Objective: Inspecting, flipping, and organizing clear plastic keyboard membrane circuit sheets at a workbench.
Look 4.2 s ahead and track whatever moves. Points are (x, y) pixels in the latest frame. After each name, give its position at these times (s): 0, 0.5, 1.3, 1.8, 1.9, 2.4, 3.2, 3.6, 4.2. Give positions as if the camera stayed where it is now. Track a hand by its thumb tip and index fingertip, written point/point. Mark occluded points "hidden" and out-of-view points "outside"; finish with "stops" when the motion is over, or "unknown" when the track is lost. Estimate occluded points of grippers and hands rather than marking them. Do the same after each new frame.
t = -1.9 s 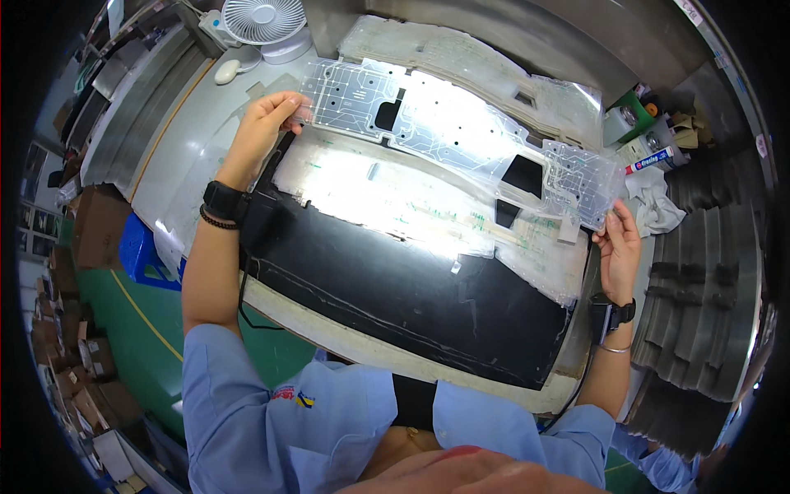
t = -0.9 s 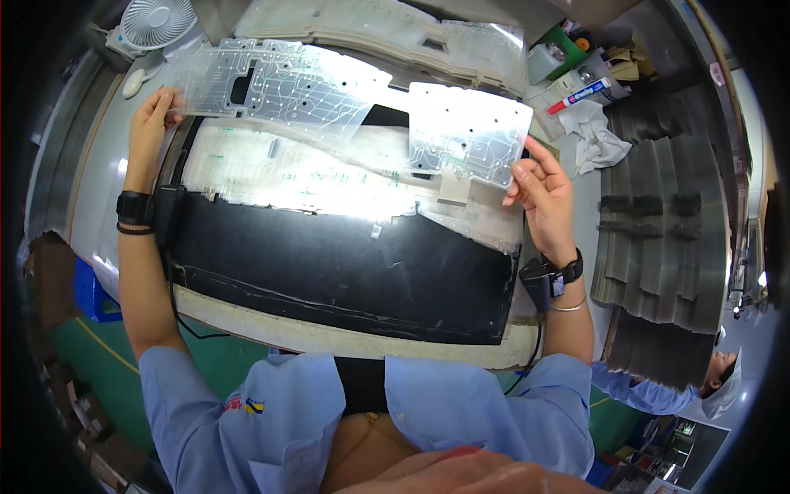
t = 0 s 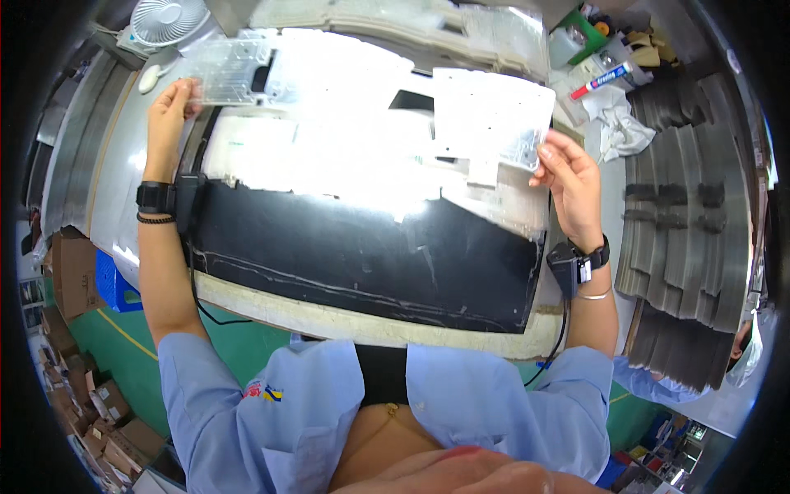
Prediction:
clear keyboard membrane circuit sheet: (368, 77) (404, 10) stops
clear keyboard membrane circuit sheet: (370, 161) (370, 161) (398, 113) (388, 120) (388, 118) (379, 122) (421, 87) (420, 95) (420, 98)
left hand: (189, 86)/(201, 83) (190, 76)/(181, 58) (236, 111)/(236, 108) (221, 95)/(225, 89) (220, 92)/(223, 83) (224, 97)/(230, 72) (244, 93)/(259, 93) (251, 99)/(268, 105) (254, 104)/(271, 108)
right hand: (549, 151)/(542, 132) (556, 55)/(553, 51) (529, 160)/(535, 138) (551, 136)/(545, 116) (552, 137)/(549, 116) (571, 134)/(573, 114) (609, 144)/(603, 132) (599, 143)/(593, 131) (602, 150)/(596, 138)

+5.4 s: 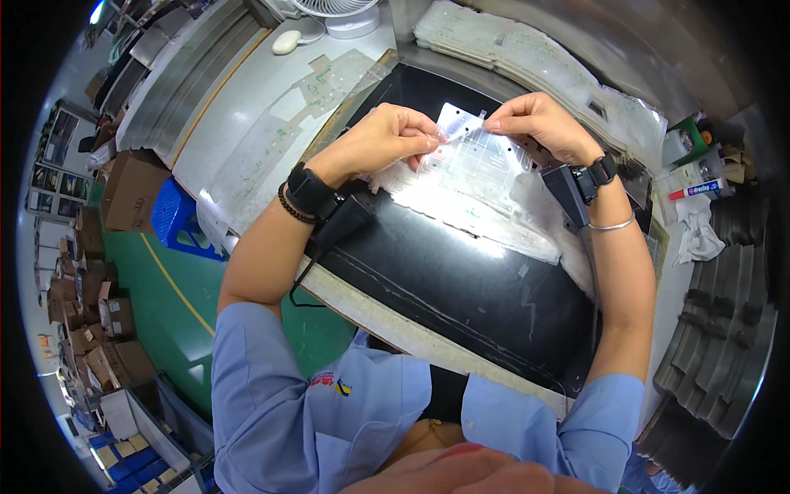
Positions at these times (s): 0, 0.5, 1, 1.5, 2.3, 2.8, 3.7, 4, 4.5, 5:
clear keyboard membrane circuit sheet: (543, 191) (545, 200) (547, 193) (565, 183) (555, 174) (570, 181) (576, 188) (550, 217) (555, 226) (549, 225)
left hand: (437, 145)/(443, 145) (435, 146)/(442, 144) (433, 144)/(443, 131) (430, 132)/(440, 123) (422, 122)/(433, 108) (431, 131)/(443, 113) (445, 145)/(454, 121) (439, 166)/(449, 148) (448, 169)/(455, 169) (452, 169)/(457, 170)
right hand: (493, 122)/(493, 128) (417, 321)/(417, 312) (642, 273)/(664, 228) (658, 263)/(677, 233) (672, 263)/(669, 251) (678, 264)/(675, 249) (680, 269)/(678, 255) (679, 247)/(678, 235) (683, 252)/(680, 247) (685, 224)/(687, 223)

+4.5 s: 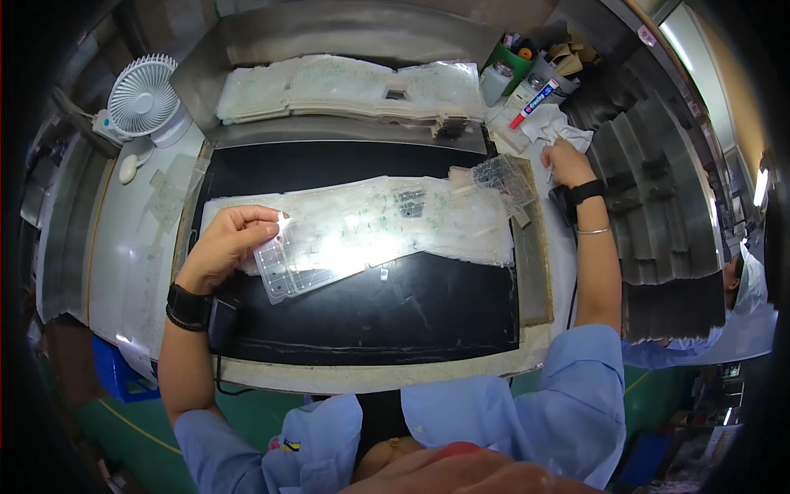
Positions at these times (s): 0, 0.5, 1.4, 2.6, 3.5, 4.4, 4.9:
clear keyboard membrane circuit sheet: (395, 220) (385, 224) (364, 238) (356, 245) (353, 251) (370, 233) (367, 234)
white-handled craft knife: hidden hidden (363, 199) (362, 201) (359, 200) (557, 170) (519, 119)
left hand: (275, 225)/(285, 221) (279, 223)/(286, 222) (296, 214)/(309, 208) (296, 213)/(310, 207) (298, 216)/(310, 210) (296, 226)/(282, 170) (296, 224)/(301, 203)
right hand: (557, 165)/(550, 162) (543, 141)/(545, 139) (361, 189)/(345, 190) (359, 193)/(348, 191) (356, 194)/(343, 192) (553, 163)/(548, 151) (516, 124)/(500, 115)

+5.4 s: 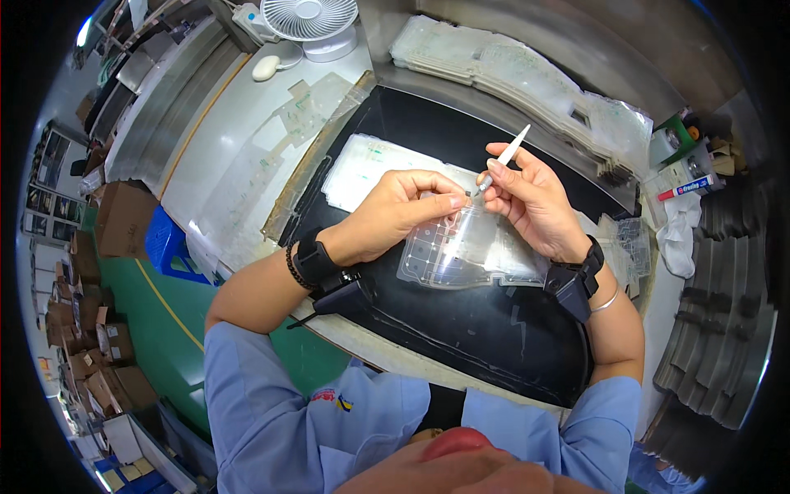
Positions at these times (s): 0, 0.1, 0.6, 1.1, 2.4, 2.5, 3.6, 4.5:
clear keyboard membrane circuit sheet: (512, 251) (510, 251) (511, 253) (511, 253) (509, 260) (509, 260) (515, 222) (526, 158)
left hand: (457, 201)/(465, 204) (457, 200)/(465, 203) (457, 201)/(464, 203) (456, 201)/(464, 205) (457, 204)/(465, 207) (458, 204)/(465, 206) (400, 175)/(385, 107) (391, 138)/(395, 109)

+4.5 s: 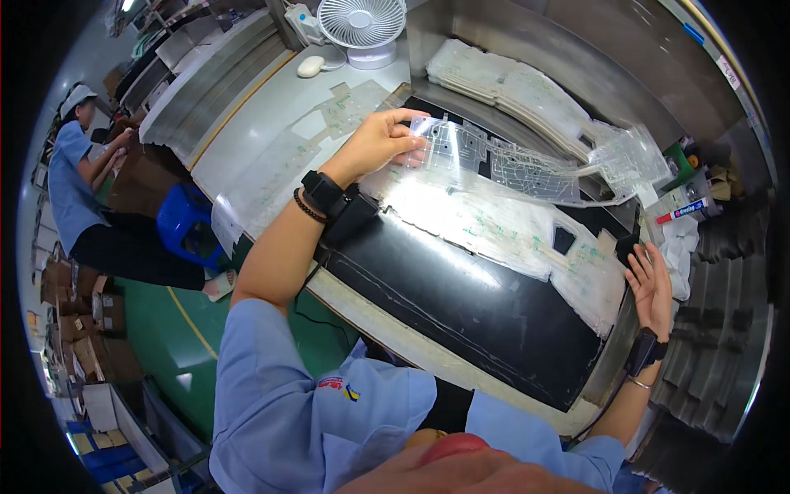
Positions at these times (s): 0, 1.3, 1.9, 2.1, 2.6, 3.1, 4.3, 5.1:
clear keyboard membrane circuit sheet: (537, 170) (550, 190) (525, 182) (519, 175) (547, 168) (526, 180) (508, 182) (514, 180)
left hand: (421, 140)/(426, 116) (426, 137)/(428, 101) (398, 113)/(397, 85) (383, 105)/(378, 80) (384, 112)/(391, 78) (396, 108)/(390, 81) (373, 91)/(368, 68) (370, 93)/(368, 70)
right hand: (658, 258)/(650, 243) (666, 270)/(664, 261) (651, 271)/(647, 260) (642, 269)/(639, 255) (676, 289)/(675, 282) (658, 275)/(658, 257) (602, 259)/(612, 253) (619, 261)/(608, 253)

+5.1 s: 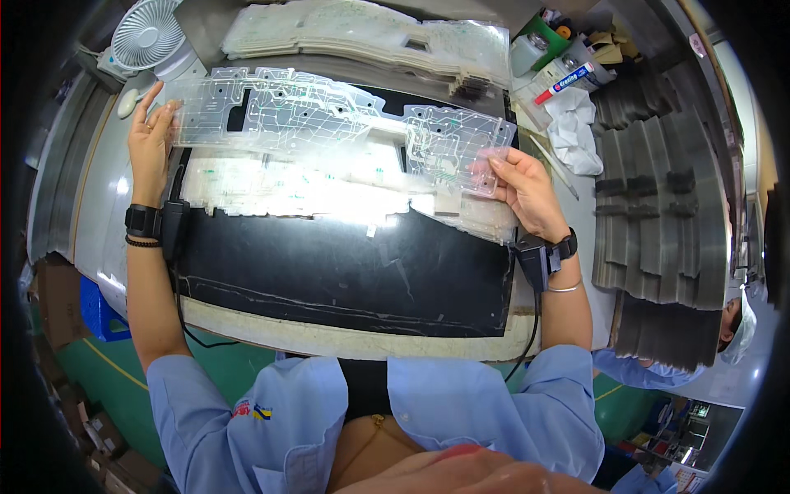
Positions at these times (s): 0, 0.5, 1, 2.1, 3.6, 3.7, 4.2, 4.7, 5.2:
clear keyboard membrane circuit sheet: (333, 121) (328, 123) (336, 128) (338, 122) (374, 29) stops
clear keyboard membrane circuit sheet: (346, 185) (346, 185) (346, 185) (346, 185) (360, 157) (359, 152) (348, 149) (362, 153) (344, 104)
left hand: (170, 106)/(165, 84) (173, 108)/(167, 88) (171, 109)/(166, 89) (169, 106)/(164, 87) (221, 140)/(216, 130) (213, 131)/(213, 128) (206, 122)/(212, 102) (220, 139)/(235, 107) (203, 109)/(218, 109)
right hand: (496, 158)/(480, 155) (507, 168)/(497, 153) (511, 165)/(502, 146) (514, 161)/(505, 142) (511, 165)/(514, 157) (518, 159)/(516, 148) (535, 147)/(530, 134) (552, 158)/(547, 143) (504, 198)/(510, 143)

